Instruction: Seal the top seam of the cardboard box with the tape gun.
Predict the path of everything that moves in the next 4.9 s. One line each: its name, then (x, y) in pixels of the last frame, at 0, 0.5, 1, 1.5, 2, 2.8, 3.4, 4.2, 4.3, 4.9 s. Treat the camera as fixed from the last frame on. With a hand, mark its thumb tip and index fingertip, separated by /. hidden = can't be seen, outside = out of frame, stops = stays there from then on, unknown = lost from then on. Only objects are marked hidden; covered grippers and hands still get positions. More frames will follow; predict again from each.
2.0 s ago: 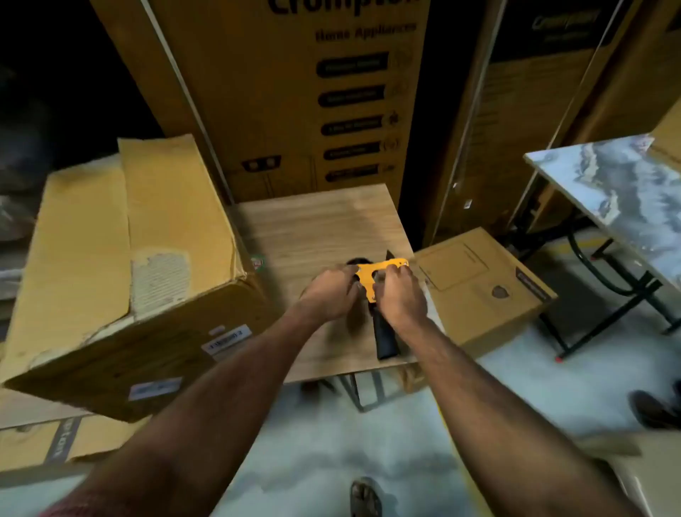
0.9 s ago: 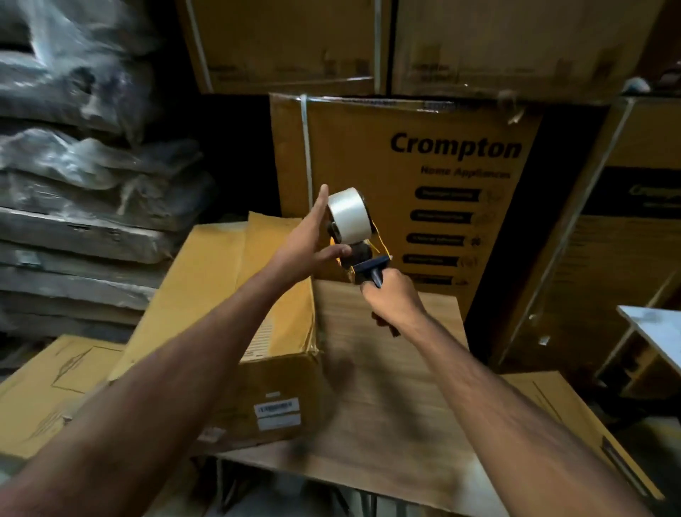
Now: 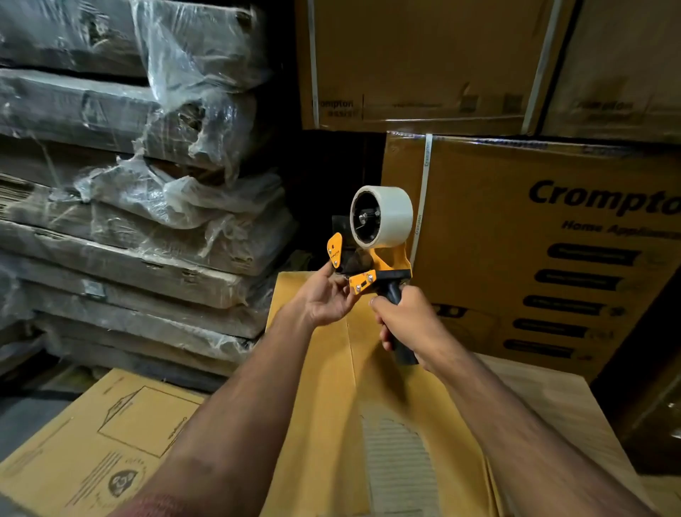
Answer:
orange and black tape gun: (379, 261) (373, 255) (381, 260) (383, 264) (376, 274) (379, 274) (385, 275) (382, 269) (385, 263) (378, 267)
left hand: (339, 257)/(361, 271) (347, 266)/(352, 273) (342, 261)/(363, 273) (344, 263)/(355, 259) (349, 270)/(337, 260) (357, 271)/(360, 252) (345, 267)/(348, 267) (314, 264)/(325, 290) (310, 267)/(333, 300) (348, 274)/(349, 284)
right hand: (374, 301)/(377, 309) (366, 285)/(370, 293) (367, 287)/(375, 291) (370, 284)/(369, 292) (367, 282)/(358, 291) (367, 280)/(360, 288) (374, 280)/(370, 287) (369, 286)/(366, 294) (372, 283)/(370, 291) (366, 300)/(370, 303)

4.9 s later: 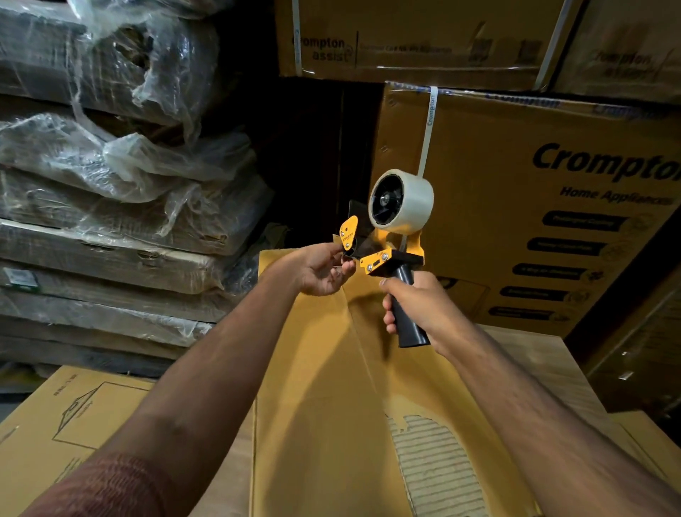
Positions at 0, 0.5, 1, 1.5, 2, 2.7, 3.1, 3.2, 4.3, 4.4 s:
orange and black tape gun: (392, 245) (369, 238) (362, 234) (359, 256) (352, 261) (351, 276) (369, 304) (367, 307) outside outside
left hand: (348, 252)/(352, 264) (336, 257)/(339, 258) (338, 237)/(339, 237) (336, 235)/(336, 240) (332, 250)/(327, 257) (330, 254)/(327, 250) (346, 284)/(339, 256) (346, 285)/(338, 257) (369, 399)/(356, 339) (379, 407)/(363, 343)
right hand: (381, 284)/(383, 287) (365, 277)/(368, 279) (360, 273)/(362, 275) (356, 292)/(358, 299) (350, 300)/(352, 304) (346, 300)/(346, 317) (359, 330)/(361, 350) (358, 333)/(359, 353) outside outside

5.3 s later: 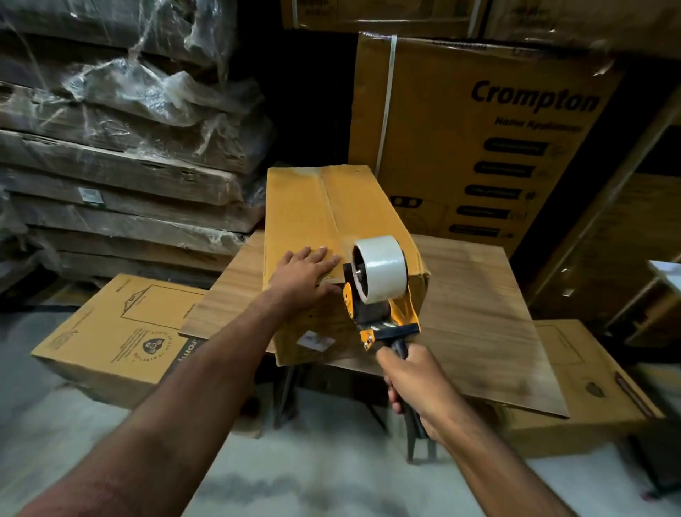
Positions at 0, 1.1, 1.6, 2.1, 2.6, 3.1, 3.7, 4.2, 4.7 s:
orange and black tape gun: (382, 311) (379, 322) (473, 329) (491, 325) (502, 319) stops
left hand: (340, 287)/(339, 253) (345, 300)/(337, 249) (415, 335)/(410, 331) (477, 334)/(476, 327) (483, 307)/(482, 307) (353, 252)/(341, 241) (347, 294)/(332, 259) (338, 242)/(328, 239) (337, 195)/(332, 185)
right hand: (378, 353)/(382, 367) (352, 353)/(364, 363) (456, 371)/(459, 373) (491, 356)/(493, 358) (498, 310)/(496, 309) (373, 270)/(366, 255) (359, 311)/(363, 266) (343, 246)/(344, 239) (338, 185)/(336, 182)

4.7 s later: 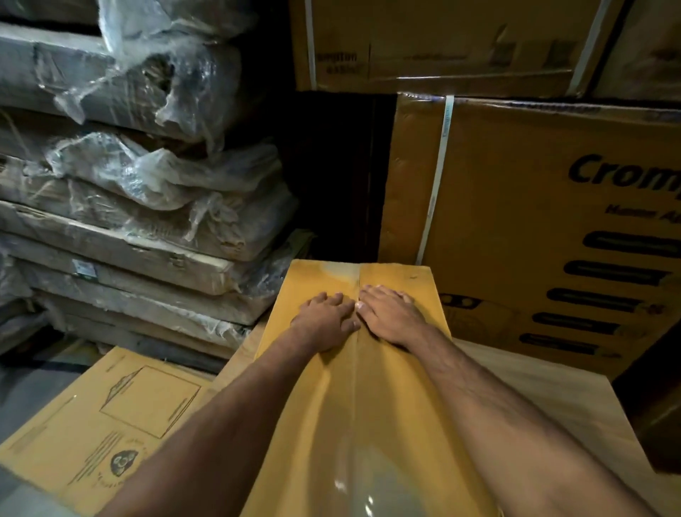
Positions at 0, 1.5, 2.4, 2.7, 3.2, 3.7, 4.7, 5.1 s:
left hand: (358, 320)/(353, 297) (355, 292)/(358, 278) (356, 313)/(361, 296) (363, 345)/(370, 329) (362, 358)/(368, 336) (365, 411)/(365, 374) outside outside
right hand: (361, 302)/(359, 290) (367, 274)/(361, 261) (371, 321)/(363, 303) (378, 324)/(367, 308) (385, 376)/(372, 350) (403, 442)/(379, 406) outside/(392, 491) outside

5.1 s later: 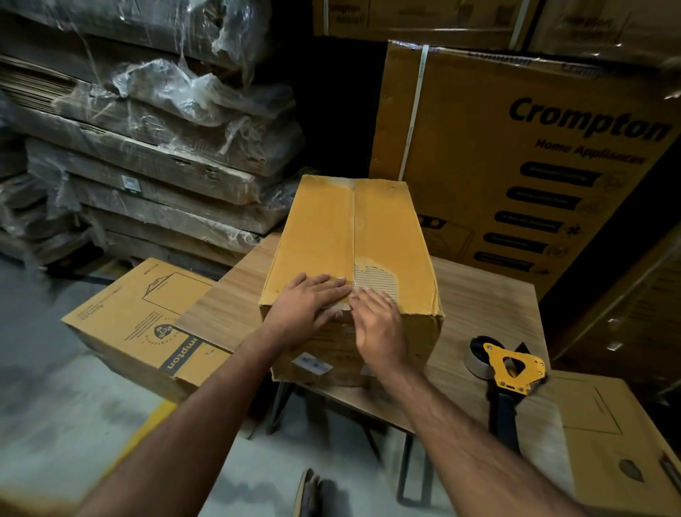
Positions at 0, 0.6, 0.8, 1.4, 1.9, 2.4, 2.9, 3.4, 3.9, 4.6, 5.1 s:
orange and black tape gun: (510, 377) (510, 377) (510, 377) (510, 377) (510, 377) (510, 377) (504, 373) (480, 239) (416, 212) (415, 190) (422, 191)
brown boAt cardboard box: (351, 275) (345, 275) (324, 289) (284, 293) (267, 266) (271, 270) stops
left hand: (344, 310)/(349, 281) (346, 330)/(300, 280) (369, 380)/(337, 318) (377, 361)/(354, 288) (353, 285)/(348, 254) (422, 366)/(424, 344) (417, 406)/(413, 395) (468, 252)/(458, 181) (412, 198)/(394, 148) (383, 170)/(392, 188) (392, 187)/(392, 193)
right hand: (356, 319)/(349, 301) (358, 312)/(346, 300) (381, 303)/(382, 304) (383, 299)/(378, 272) (374, 342)/(385, 296) (428, 366)/(447, 339) (483, 417)/(511, 415) (469, 276)/(472, 278) (411, 250)/(416, 248) (401, 212)/(402, 213) (410, 204)/(410, 206)

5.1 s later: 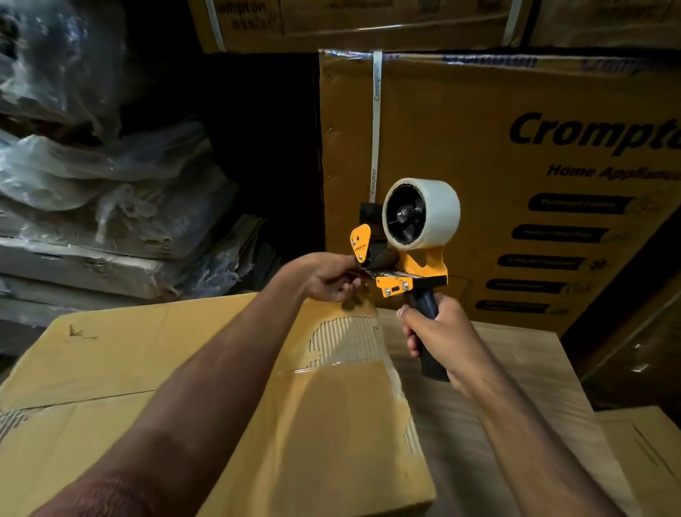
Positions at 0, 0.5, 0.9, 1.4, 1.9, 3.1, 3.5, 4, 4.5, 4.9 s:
orange and black tape gun: (406, 261) (415, 290) (407, 296) (400, 303) (402, 306) outside outside outside outside outside
left hand: (363, 266)/(366, 278) (370, 265)/(371, 270) (366, 271)/(370, 271) (377, 290)/(369, 299) (357, 280)/(361, 294) (383, 331)/(379, 307) (382, 391)/(402, 386) (403, 503)/(403, 411) (400, 489)/(403, 393) outside/(401, 398)
right hand: (400, 310)/(402, 315) (405, 338)/(408, 340) (399, 350)/(403, 345) (395, 354)/(399, 348) (396, 355)/(398, 350) outside outside outside outside outside

